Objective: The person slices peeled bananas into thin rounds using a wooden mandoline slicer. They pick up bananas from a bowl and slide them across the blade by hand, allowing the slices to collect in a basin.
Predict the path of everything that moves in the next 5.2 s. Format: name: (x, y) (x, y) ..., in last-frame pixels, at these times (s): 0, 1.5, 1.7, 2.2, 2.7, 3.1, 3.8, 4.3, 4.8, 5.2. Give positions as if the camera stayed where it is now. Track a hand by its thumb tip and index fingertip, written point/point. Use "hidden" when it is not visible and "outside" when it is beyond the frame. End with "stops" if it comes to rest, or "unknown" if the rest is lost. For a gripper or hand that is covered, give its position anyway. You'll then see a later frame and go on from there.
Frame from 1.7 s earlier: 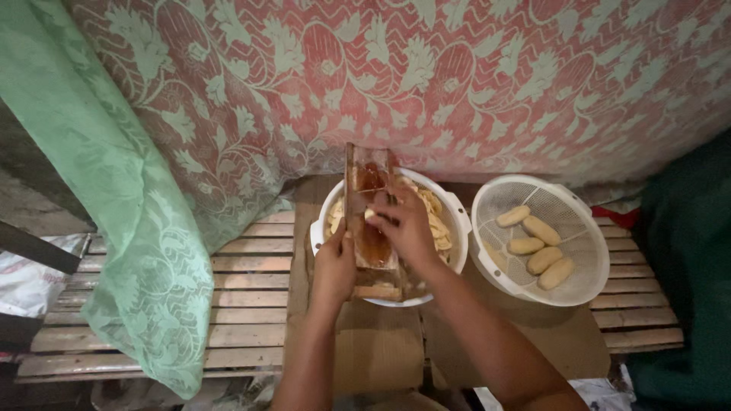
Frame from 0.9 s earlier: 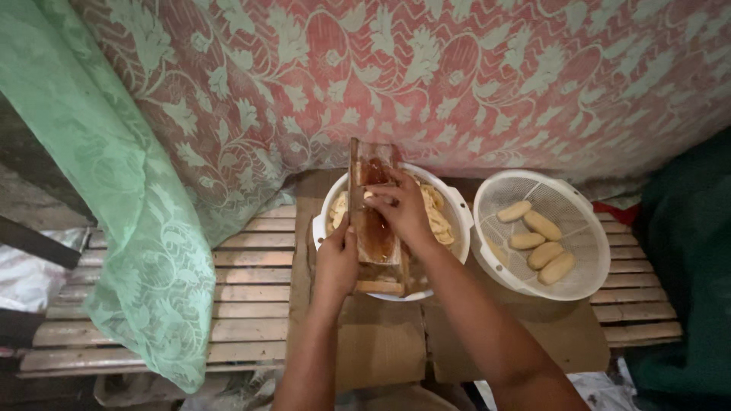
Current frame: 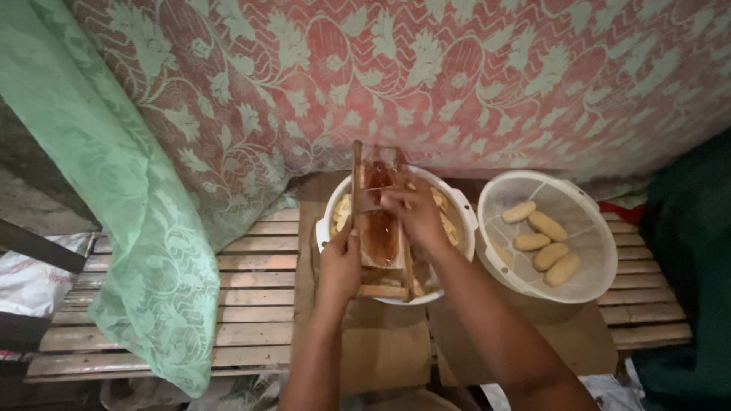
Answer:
peeled banana: (547, 225) (547, 225) (547, 225) (554, 230) (528, 208) (397, 209) (399, 168) (402, 165) (404, 167) (400, 189)
right hand: (385, 203)/(384, 196) (396, 148)/(392, 144) (435, 147)/(430, 138) (543, 236)/(550, 226) (529, 213)/(530, 192) (399, 222)/(412, 188) (393, 178)/(408, 150) (394, 174)/(409, 143) (392, 176)/(410, 146) (399, 205)/(411, 171)

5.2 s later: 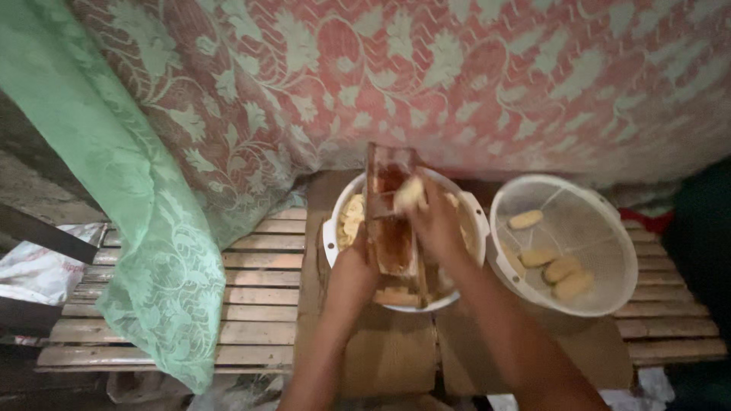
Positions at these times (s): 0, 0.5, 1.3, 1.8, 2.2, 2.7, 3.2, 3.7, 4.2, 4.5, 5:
wooden mandoline slicer: (394, 225) (395, 225) (394, 229) (396, 230) (394, 228) (394, 228) (393, 227) (391, 227) (369, 195) (372, 193) (375, 203)
peeled banana: (409, 193) (406, 196) (402, 202) (395, 202) (405, 163) (400, 162) (402, 166) (397, 174) (431, 203) (410, 186) (399, 221)
left hand: (371, 245)/(362, 223) (372, 242)/(362, 227) (371, 249)/(360, 226) (372, 249)/(359, 223) (372, 247)/(359, 219) (372, 249)/(359, 221) (372, 245)/(360, 223) (374, 247)/(355, 223) (339, 208)/(351, 198) (339, 208)/(348, 198) (344, 217)/(358, 208)
right hand: (407, 206)/(420, 173) (404, 211)/(412, 182) (402, 215)/(416, 179) (396, 218)/(407, 182) (395, 173)/(414, 141) (393, 173)/(410, 143) (393, 177)/(409, 147) (392, 187)/(406, 155) (415, 210)/(428, 188) (395, 192)/(412, 168) (378, 236)/(388, 207)

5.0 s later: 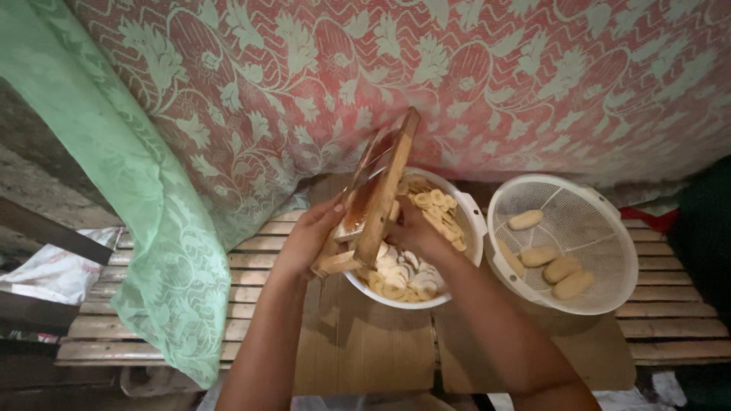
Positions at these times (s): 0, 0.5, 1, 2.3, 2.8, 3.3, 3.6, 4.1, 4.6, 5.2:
wooden mandoline slicer: (372, 194) (391, 212) (405, 226) (407, 232) (408, 228) stops
peeled banana: (394, 210) (455, 210) (447, 223) (413, 215) (409, 199) (403, 189) (400, 208) (404, 237) (412, 254) (402, 235)
left hand: (342, 207)/(356, 199) (363, 221)/(365, 208) (387, 241)/(375, 215) (386, 251)/(376, 227) (390, 251)/(378, 222) (389, 248)/(377, 223) (386, 249)/(378, 226) (386, 252)/(377, 226) stops
right hand: (377, 228)/(388, 201) (436, 224)/(446, 197) (433, 233)/(452, 206) (416, 224)/(422, 190) (407, 207)/(412, 182) (403, 196)/(406, 176) (403, 222)/(409, 192) (409, 248)/(409, 226) (417, 262)/(414, 238) (408, 249)/(410, 222)

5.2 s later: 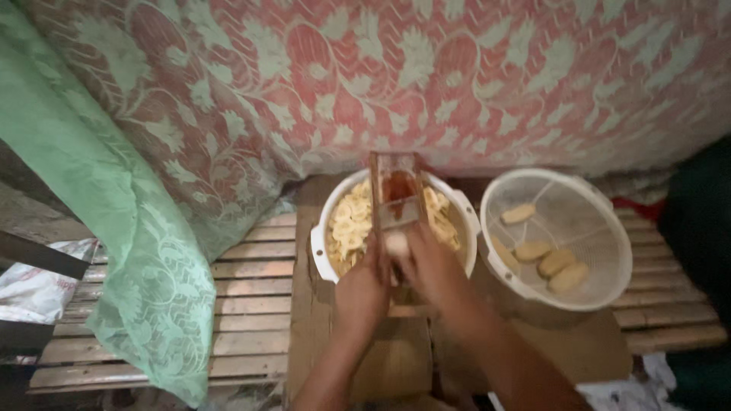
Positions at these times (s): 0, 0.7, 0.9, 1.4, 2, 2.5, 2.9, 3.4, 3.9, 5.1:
wooden mandoline slicer: (400, 232) (405, 234) (405, 232) (404, 234) (405, 233) (404, 232) (403, 233) (404, 233) (403, 233) (350, 199)
peeled banana: (396, 243) (392, 176) (399, 237) (394, 214) (400, 238) (395, 216) (397, 176) (392, 185) (392, 201) (425, 203)
left hand: (385, 259)/(371, 235) (383, 254)/(372, 229) (382, 257)/(373, 232) (380, 256)/(371, 233) (383, 256)/(374, 234) (384, 255)/(374, 231) (383, 258)/(373, 234) (384, 258)/(373, 233) (382, 258)/(373, 233) (327, 221)/(345, 212)
right hand: (402, 257)/(404, 230) (387, 182)/(391, 162) (403, 247)/(403, 221) (397, 225)/(401, 200) (404, 248)/(404, 226) (403, 226)/(401, 190) (399, 182)/(401, 163) (398, 191)/(395, 170) (405, 209)/(401, 211) (433, 201)/(429, 190)

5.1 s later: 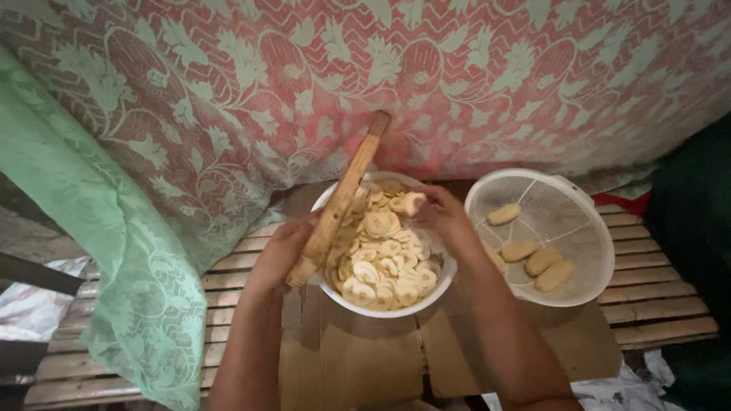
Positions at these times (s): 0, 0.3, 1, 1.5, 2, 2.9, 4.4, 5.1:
wooden mandoline slicer: (338, 201) (346, 206) (425, 245) (427, 244) (428, 242) (426, 241) (414, 234) (420, 240)
peeled banana: (413, 203) (401, 212) (470, 234) (424, 199) (425, 217) (424, 263) (406, 248) (422, 242)
left hand: (315, 223)/(334, 214) (321, 225)/(334, 218) (411, 268)/(396, 235) (409, 266)/(396, 238) (409, 266)/(398, 239) (408, 264)/(397, 238) (391, 251)/(385, 235) (397, 254)/(390, 236)
right hand: (421, 201)/(417, 191) (395, 215)/(397, 198) (470, 237)/(469, 222) (429, 202)/(426, 181) (435, 215)/(434, 202) (428, 277)/(428, 254) (412, 262)/(411, 250) (435, 241)/(424, 233)

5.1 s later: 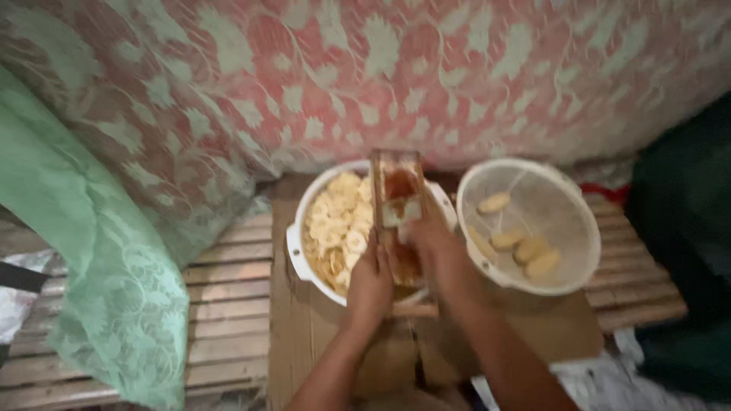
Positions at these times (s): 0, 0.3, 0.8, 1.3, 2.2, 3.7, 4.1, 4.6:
peeled banana: (405, 234) (401, 217) (393, 216) (393, 197) (392, 215) (410, 243) (391, 236) (393, 208)
left hand: (381, 247)/(372, 230) (377, 249)/(370, 231) (381, 245)/(372, 227) (381, 248)/(374, 231) (381, 256)/(376, 237) (369, 243)/(367, 248) (380, 249)/(363, 227) (383, 254)/(375, 232)
right hand: (418, 232)/(406, 225) (415, 227)/(407, 204) (405, 226)/(393, 210) (400, 200)/(396, 187) (401, 219)/(395, 206) (414, 253)/(415, 234) (397, 247)/(391, 225) (396, 219)/(395, 200)

